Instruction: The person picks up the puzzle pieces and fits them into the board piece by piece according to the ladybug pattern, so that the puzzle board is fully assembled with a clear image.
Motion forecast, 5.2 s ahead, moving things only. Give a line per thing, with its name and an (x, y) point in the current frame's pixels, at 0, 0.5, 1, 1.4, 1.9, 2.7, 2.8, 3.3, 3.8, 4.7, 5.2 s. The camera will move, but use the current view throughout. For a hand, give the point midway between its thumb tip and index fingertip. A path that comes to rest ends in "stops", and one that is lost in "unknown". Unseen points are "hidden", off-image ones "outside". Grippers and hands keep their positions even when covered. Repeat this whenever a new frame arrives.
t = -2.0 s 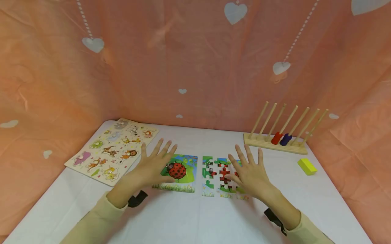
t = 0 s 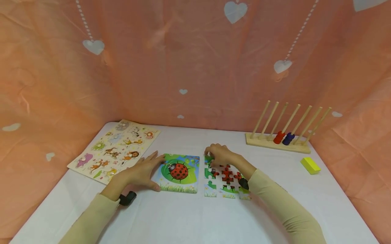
green corner puzzle piece: (209, 160) (209, 160) (210, 158) (200, 158) (169, 159) stops
right hand: (205, 161) (205, 161) (206, 159) (198, 156) (168, 157) (166, 161) (167, 162) (167, 174) unknown

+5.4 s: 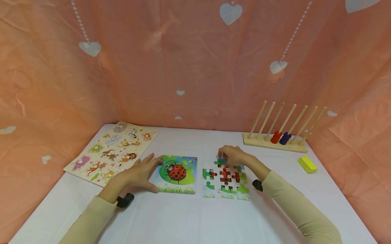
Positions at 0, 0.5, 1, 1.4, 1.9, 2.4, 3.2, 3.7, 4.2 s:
blue-green edge puzzle piece with red tab: (222, 162) (222, 161) (222, 161) (214, 157) (185, 161) (179, 161) stops
right hand: (219, 162) (219, 162) (220, 161) (212, 156) (182, 160) (176, 162) (175, 162) (173, 161) (171, 173)

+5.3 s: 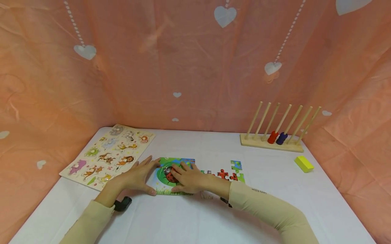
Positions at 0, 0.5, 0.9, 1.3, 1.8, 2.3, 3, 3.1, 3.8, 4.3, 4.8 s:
blue corner puzzle piece with leaves: (236, 165) (236, 165) (236, 165) (236, 165) (236, 165) (236, 164) (238, 164) (238, 163) (206, 160) (189, 163) (188, 164)

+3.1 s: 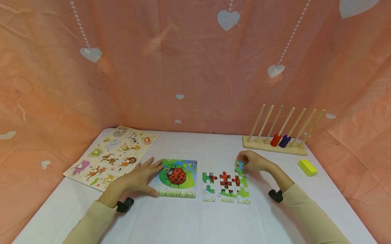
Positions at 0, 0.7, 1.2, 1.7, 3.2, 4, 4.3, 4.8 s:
blue corner puzzle piece with leaves: (240, 165) (208, 162) (191, 165) stops
right hand: (237, 166) (206, 160) (188, 163) (185, 168) (184, 180) unknown

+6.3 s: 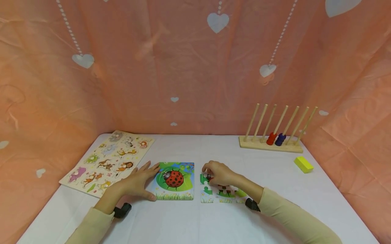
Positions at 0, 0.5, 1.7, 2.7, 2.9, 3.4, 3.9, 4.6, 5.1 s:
green puzzle piece with ladybug head: (206, 178) (205, 178) (164, 175) stops
right hand: (204, 178) (204, 179) (161, 177) (159, 177) (160, 180) (156, 198) (156, 197) (154, 197) (188, 177)

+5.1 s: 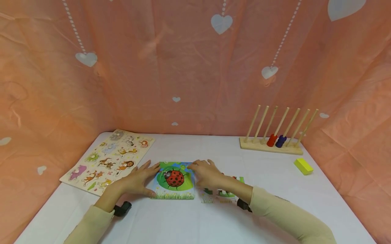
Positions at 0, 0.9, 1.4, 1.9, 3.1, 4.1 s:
red black-spotted puzzle piece: (222, 179) (222, 179) (224, 177) (224, 170) (175, 177) (175, 177)
right hand: (189, 177) (217, 182) (219, 182) (220, 168) (170, 180) (168, 180)

